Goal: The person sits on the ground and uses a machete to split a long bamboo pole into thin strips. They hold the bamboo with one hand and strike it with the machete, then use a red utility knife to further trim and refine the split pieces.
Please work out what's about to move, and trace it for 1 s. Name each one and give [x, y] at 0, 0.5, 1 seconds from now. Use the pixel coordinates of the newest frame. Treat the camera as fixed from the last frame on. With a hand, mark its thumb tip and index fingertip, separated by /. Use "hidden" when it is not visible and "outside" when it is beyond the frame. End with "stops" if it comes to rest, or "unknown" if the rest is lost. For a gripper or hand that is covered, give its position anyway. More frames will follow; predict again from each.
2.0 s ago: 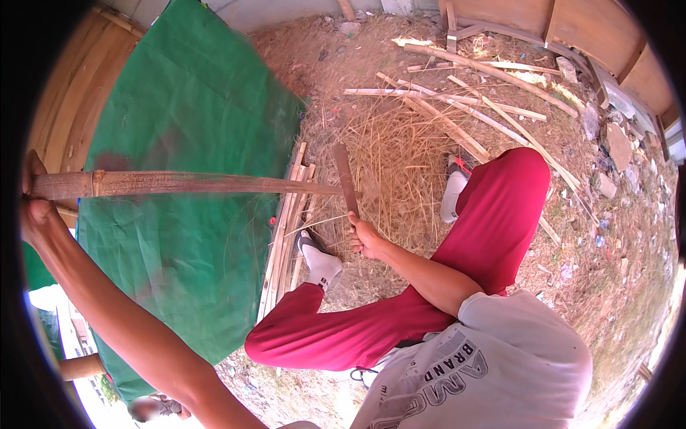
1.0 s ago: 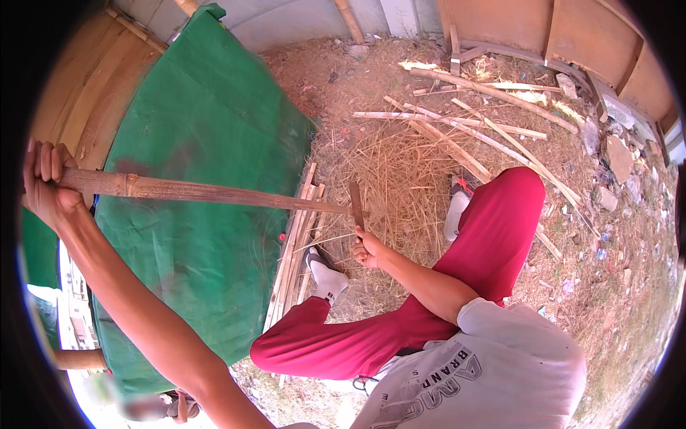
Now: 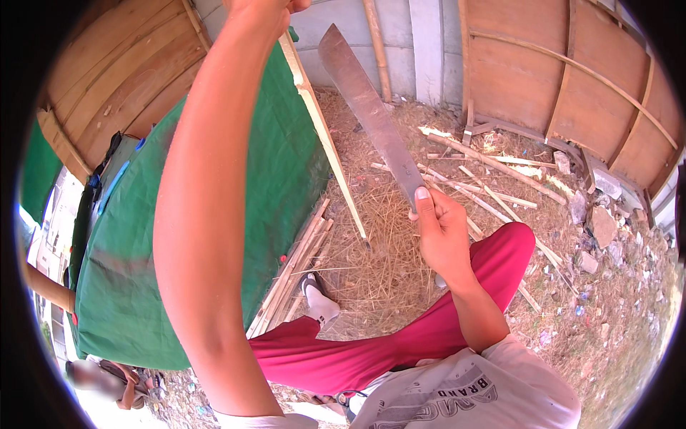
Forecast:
machete: [377, 123] [367, 132] [352, 119]
right hand: [416, 192]/[410, 215] [408, 198]/[402, 220] [393, 184]/[392, 204]

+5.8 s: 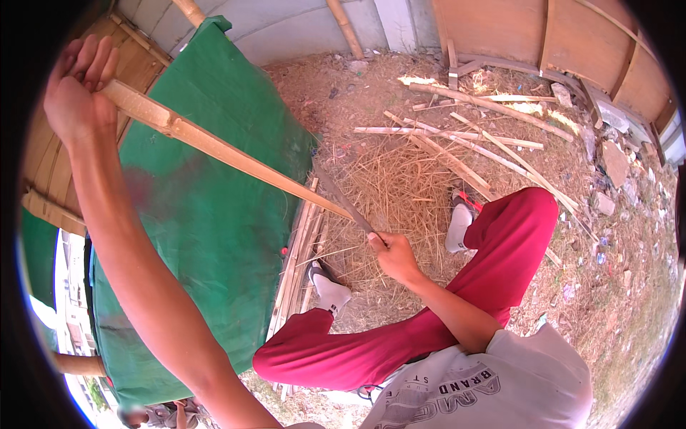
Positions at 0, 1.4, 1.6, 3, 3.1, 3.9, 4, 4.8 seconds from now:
long split bamboo strip: hidden [353, 79] [366, 91] [412, 78] [412, 79] [544, 97] [559, 101] [435, 159]
machete: [345, 202] [327, 92] [334, 104] [357, 110] [356, 109] outside hidden [527, 30]
right hand: [366, 239]/[367, 252] [333, 138]/[348, 147] [341, 131]/[356, 143] [372, 125]/[398, 155] [372, 125]/[399, 155] [613, 52]/[594, 73] unknown

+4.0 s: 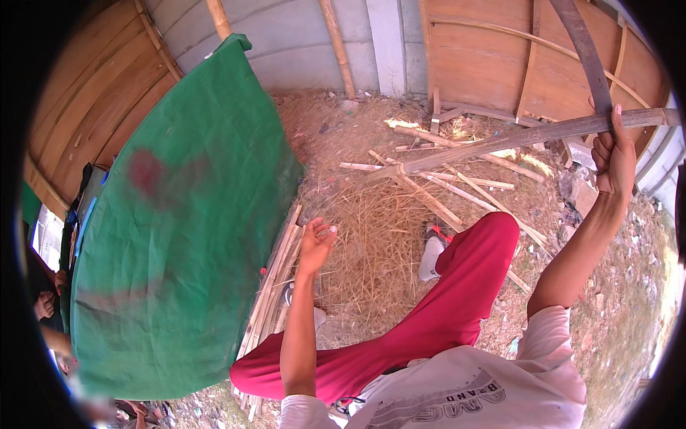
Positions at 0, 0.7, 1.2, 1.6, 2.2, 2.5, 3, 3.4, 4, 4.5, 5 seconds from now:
long split bamboo strip: [520, 138] [418, 187] [364, 206] [373, 209] [386, 204] [381, 210] [374, 211] [385, 207] [353, 236] [267, 235] [229, 203]
machete: [588, 59] [503, 83] [422, 143] [435, 146] [458, 152] [453, 158] [452, 161] [452, 158] [397, 184] [392, 221] [382, 205]
left hand: [336, 228]/[324, 219] [269, 254]/[272, 255] [265, 251]/[285, 225] [258, 259]/[267, 247] [294, 227]/[296, 225] [291, 234]/[294, 229] [291, 239]/[295, 236] [330, 264]/[310, 263] [279, 242]/[297, 254] [147, 245]/[165, 275] [243, 181]/[246, 208]
right hand: [617, 105]/[592, 100] [539, 119]/[520, 121] [450, 160]/[432, 170] [463, 170]/[445, 176] [482, 175]/[465, 181] [478, 178]/[461, 184] [475, 180]/[460, 186] [475, 178]/[459, 183] [428, 195]/[414, 208] [409, 227]/[409, 242] [404, 227]/[405, 239]

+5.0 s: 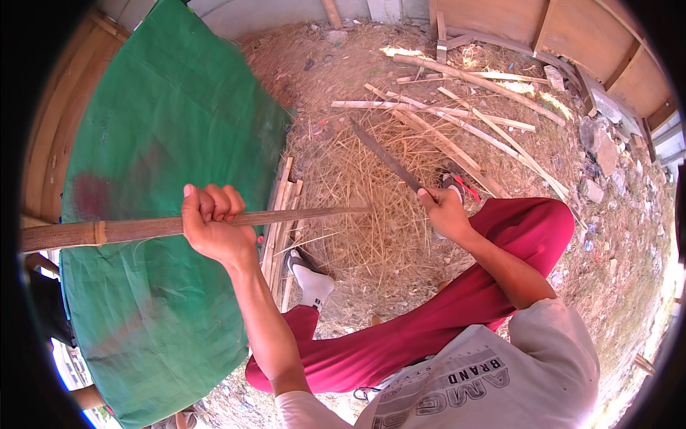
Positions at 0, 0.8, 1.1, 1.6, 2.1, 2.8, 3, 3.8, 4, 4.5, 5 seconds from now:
long split bamboo strip: [177, 225] [188, 190] [187, 192] [186, 201] [185, 216] [266, 207] [269, 214] [273, 225] [265, 224] [245, 227] [251, 224]
machete: [390, 162] [307, 197] [365, 210] [368, 215] [374, 215] [352, 211] [330, 206] [348, 210] [325, 209] [330, 221] [341, 223]
left hand: [187, 187]/[202, 221] [198, 158]/[220, 190] [200, 160]/[222, 193] [191, 173]/[213, 197] [192, 179]/[212, 212] [207, 176]/[218, 212] [209, 192]/[218, 223] [222, 226]/[221, 244] [207, 206]/[216, 237] [184, 209]/[206, 235] [183, 210]/[203, 228]
right hand: [420, 191]/[422, 204] [357, 243]/[356, 230] [386, 242]/[387, 239] [380, 239]/[382, 239] [384, 236]/[388, 238] [370, 238]/[371, 238] [362, 240]/[363, 245] [370, 237]/[370, 241] [359, 246]/[356, 247] [361, 251]/[361, 246] [366, 249]/[365, 246]

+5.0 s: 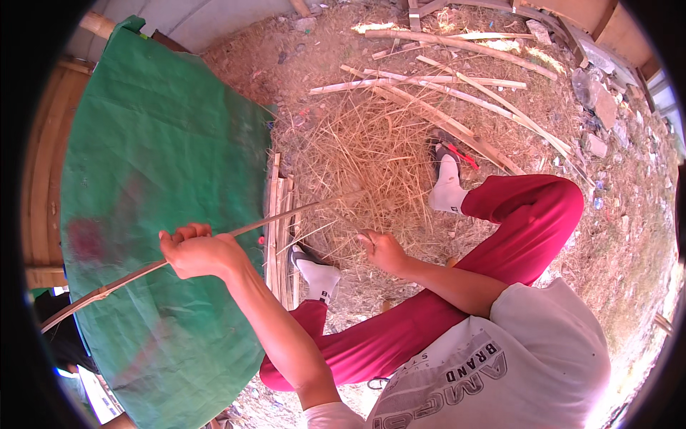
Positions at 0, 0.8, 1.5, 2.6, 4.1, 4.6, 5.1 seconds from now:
long split bamboo strip: [230, 234] [161, 189] [214, 200] [231, 204] [220, 206] stops
machete: [332, 212] [348, 179] [354, 175] [351, 199] [307, 198] [324, 194] [356, 200]
left hand: [164, 233]/[185, 247] [162, 143]/[192, 165] [149, 183]/[183, 211] [162, 190]/[193, 224] [159, 192]/[189, 222] [156, 187]/[184, 215] [155, 187]/[184, 215]
right hand: [361, 236]/[361, 233] [372, 215]/[372, 220] [375, 203]/[375, 207] [369, 226]/[370, 225] [349, 236]/[353, 236] [360, 232]/[365, 235] [377, 226]/[385, 237]

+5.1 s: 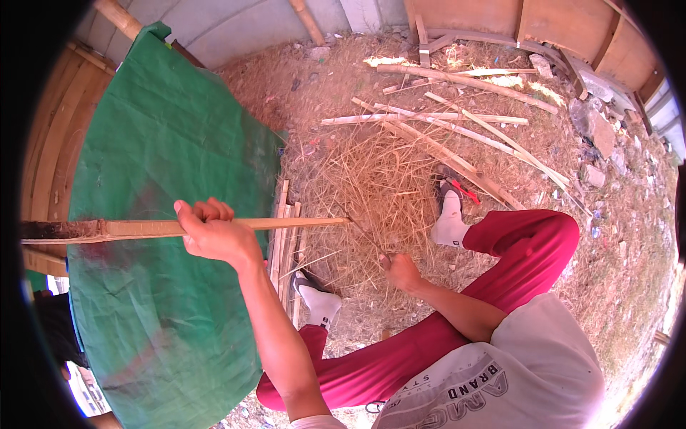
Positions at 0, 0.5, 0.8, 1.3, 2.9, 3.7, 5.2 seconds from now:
long split bamboo strip: [236, 224] [235, 224] [232, 227] [231, 226] [178, 228] [184, 223] [196, 310]
machete: [362, 231] [375, 233] [348, 236] [348, 232] [383, 237] [383, 232] [487, 185]
left hand: [176, 200]/[203, 231] [176, 203]/[203, 233] [174, 205]/[201, 234] [175, 205]/[201, 234] [179, 200]/[203, 228] [183, 197]/[208, 231] [145, 381]/[171, 384]
right hand: [381, 257]/[389, 267] [390, 255]/[399, 264] [374, 269]/[382, 278] [375, 264]/[382, 272] [406, 263]/[411, 265] [395, 254]/[402, 260] [547, 219]/[532, 237]

